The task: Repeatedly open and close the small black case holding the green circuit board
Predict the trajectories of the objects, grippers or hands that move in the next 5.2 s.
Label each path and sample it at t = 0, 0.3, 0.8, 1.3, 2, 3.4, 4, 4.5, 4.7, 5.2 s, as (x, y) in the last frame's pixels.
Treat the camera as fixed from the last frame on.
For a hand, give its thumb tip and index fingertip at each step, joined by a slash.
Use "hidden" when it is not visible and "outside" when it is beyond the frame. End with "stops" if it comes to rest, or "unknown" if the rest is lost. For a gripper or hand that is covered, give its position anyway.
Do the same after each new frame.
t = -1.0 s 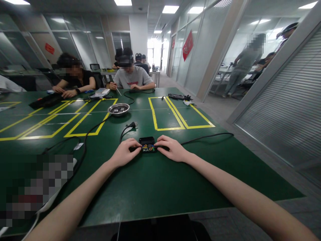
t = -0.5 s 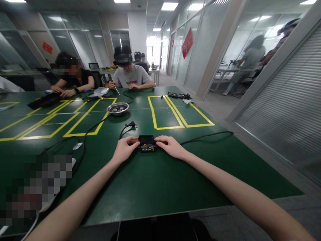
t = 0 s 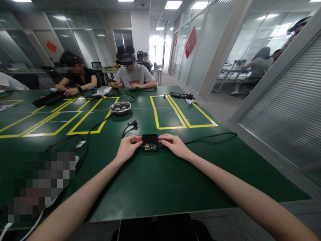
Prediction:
black plastic case lid: (149, 139) (151, 139) (151, 141) (151, 145) (154, 148) (157, 151) (156, 152) (181, 118) (200, 111) (193, 121)
black plastic case base: (150, 150) (150, 150) (150, 150) (150, 150) (154, 151) (157, 155) (156, 156) (180, 121) (199, 114) (192, 123)
left hand: (143, 142)/(143, 139) (143, 142)/(143, 139) (141, 141)/(142, 143) (144, 143)/(144, 144) (154, 152)/(148, 150) (155, 157)/(156, 147) (153, 158)/(151, 153) (153, 156)/(158, 149) (154, 161)/(158, 155) (153, 160)/(158, 156)
right hand: (160, 141)/(155, 140) (161, 141)/(157, 141) (162, 141)/(159, 145) (160, 144)/(158, 145) (155, 155)/(153, 149) (157, 146)/(158, 150) (156, 160)/(152, 152) (182, 120)/(179, 117) (200, 114)/(199, 110) (193, 123)/(193, 118)

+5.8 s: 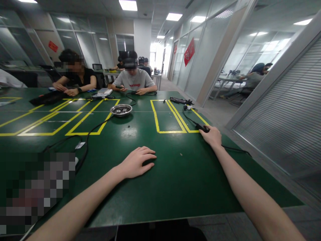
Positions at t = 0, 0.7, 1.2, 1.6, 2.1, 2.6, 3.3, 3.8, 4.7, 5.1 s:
black plastic case lid: (202, 127) (203, 126) (202, 127) (190, 129) (147, 159) (153, 151) (149, 149) (148, 147) stops
black plastic case base: (201, 129) (201, 130) (201, 130) (190, 132) (153, 176) (152, 172) (152, 172) (153, 165) stops
green circuit board with black power cords: hidden (207, 128) (209, 127) (196, 130) (155, 164) (154, 160) (154, 161) (151, 156) stops
left hand: (153, 164)/(158, 160) (153, 164)/(157, 161) (153, 165)/(157, 161) (154, 164)/(157, 160) (152, 169)/(152, 160) (150, 172)/(153, 158) (145, 160)/(146, 161) (143, 156)/(143, 158) stops
right hand: (200, 130)/(203, 126) (202, 128)/(205, 127) (204, 128)/(207, 125) (191, 133)/(192, 128) (156, 170)/(148, 161) (156, 165)/(151, 158) (154, 168)/(149, 156) (158, 161)/(150, 153) (161, 153)/(161, 155) (160, 153)/(160, 155)

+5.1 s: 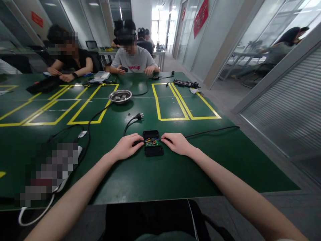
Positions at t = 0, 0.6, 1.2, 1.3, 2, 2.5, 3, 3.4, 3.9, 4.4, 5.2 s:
black plastic case lid: (151, 134) (151, 134) (151, 134) (151, 134) (151, 134) (150, 135) (151, 135) (151, 135) (151, 143) stops
left hand: (143, 143)/(144, 144) (143, 148)/(145, 150) (143, 147)/(145, 148) (143, 147)/(145, 148) (142, 145)/(142, 148) (142, 137)/(143, 136) (143, 136)/(143, 135) (142, 136)/(143, 136) (141, 139)/(142, 142) (145, 140)/(146, 141) (151, 149)/(145, 146)
right hand: (161, 140)/(161, 142) (163, 145)/(163, 148) (162, 146)/(161, 147) (161, 147)/(162, 148) (161, 144)/(161, 147) (158, 137)/(155, 134) (159, 135)/(158, 134) (159, 135)/(159, 135) (161, 141)/(160, 142) (157, 146)/(155, 139) (156, 148)/(154, 142)

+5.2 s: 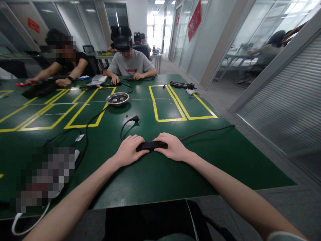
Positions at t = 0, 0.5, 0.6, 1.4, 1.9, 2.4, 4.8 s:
black plastic case lid: (151, 145) (149, 144) (149, 144) (152, 145) (152, 146) (154, 147) (200, 113)
black plastic case base: (151, 148) (150, 148) (150, 147) (152, 149) (152, 149) (154, 151) (200, 117)
left hand: (150, 150)/(143, 148) (151, 150)/(149, 144) (151, 149)/(150, 144) (151, 151)/(151, 141) (151, 151)/(149, 146) (153, 152)/(152, 144) (149, 152)/(154, 147)
right hand: (155, 149)/(153, 144) (152, 148)/(150, 144) (152, 148)/(149, 144) (153, 151)/(149, 144) (154, 153)/(151, 145) (154, 154)/(154, 149) (202, 115)/(204, 112)

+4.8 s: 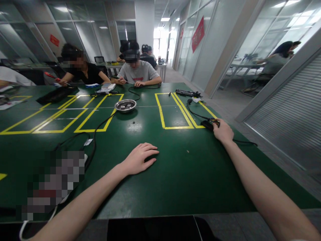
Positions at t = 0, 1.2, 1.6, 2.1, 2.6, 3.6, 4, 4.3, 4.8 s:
black plastic case lid: (208, 121) (159, 154) (155, 146) stops
black plastic case base: (207, 125) (159, 172) (159, 169) (159, 163) (159, 163) (159, 163) (158, 162) (156, 160) (156, 157)
green circuit board with black power cords: (214, 121) (159, 159) (159, 157) (157, 153) (157, 152) (159, 159) (157, 158) (156, 157) (156, 153)
left hand: (155, 159)/(160, 155) (157, 163)/(153, 160) (151, 157)/(151, 157) (150, 153)/(153, 150) (150, 152)/(149, 152) (150, 162)/(151, 160) (148, 159)/(150, 159) (147, 157)/(147, 160) (146, 155)/(146, 159)
right hand: (210, 123)/(211, 120) (159, 165)/(154, 156) (160, 164)/(156, 149) (160, 159)/(157, 149) (167, 153)/(165, 152) (168, 157)/(167, 158) (168, 158)/(166, 159) (167, 156)/(165, 157) (166, 154)/(165, 157)

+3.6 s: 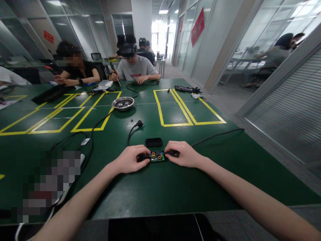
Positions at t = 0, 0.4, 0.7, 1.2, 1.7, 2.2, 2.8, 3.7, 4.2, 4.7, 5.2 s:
black plastic case lid: (154, 142) (154, 142) (154, 142) (154, 142) (153, 142) (153, 143) (155, 150) (156, 153) (155, 151) (157, 152) (159, 153)
black plastic case base: (158, 161) (156, 160) (155, 158) (154, 155) (154, 155) (154, 155) (154, 155) (156, 157) (155, 156) (157, 156) (158, 157)
left hand: (148, 160)/(150, 158) (146, 157)/(149, 157) (145, 155)/(145, 158) (145, 153)/(145, 157) (145, 144)/(145, 143) (145, 144)/(145, 144) (144, 147)/(146, 148) (156, 159)/(150, 156) (156, 159)/(159, 144) (157, 158)/(157, 149) (157, 158)/(157, 150)
right hand: (167, 155)/(166, 156) (167, 156)/(165, 157) (165, 154)/(164, 155) (165, 152)/(164, 155) (161, 143)/(161, 143) (161, 144)/(162, 143) (167, 147)/(164, 150) (158, 159)/(160, 154) (159, 150)/(156, 148) (160, 157)/(157, 151) (159, 160)/(157, 153)

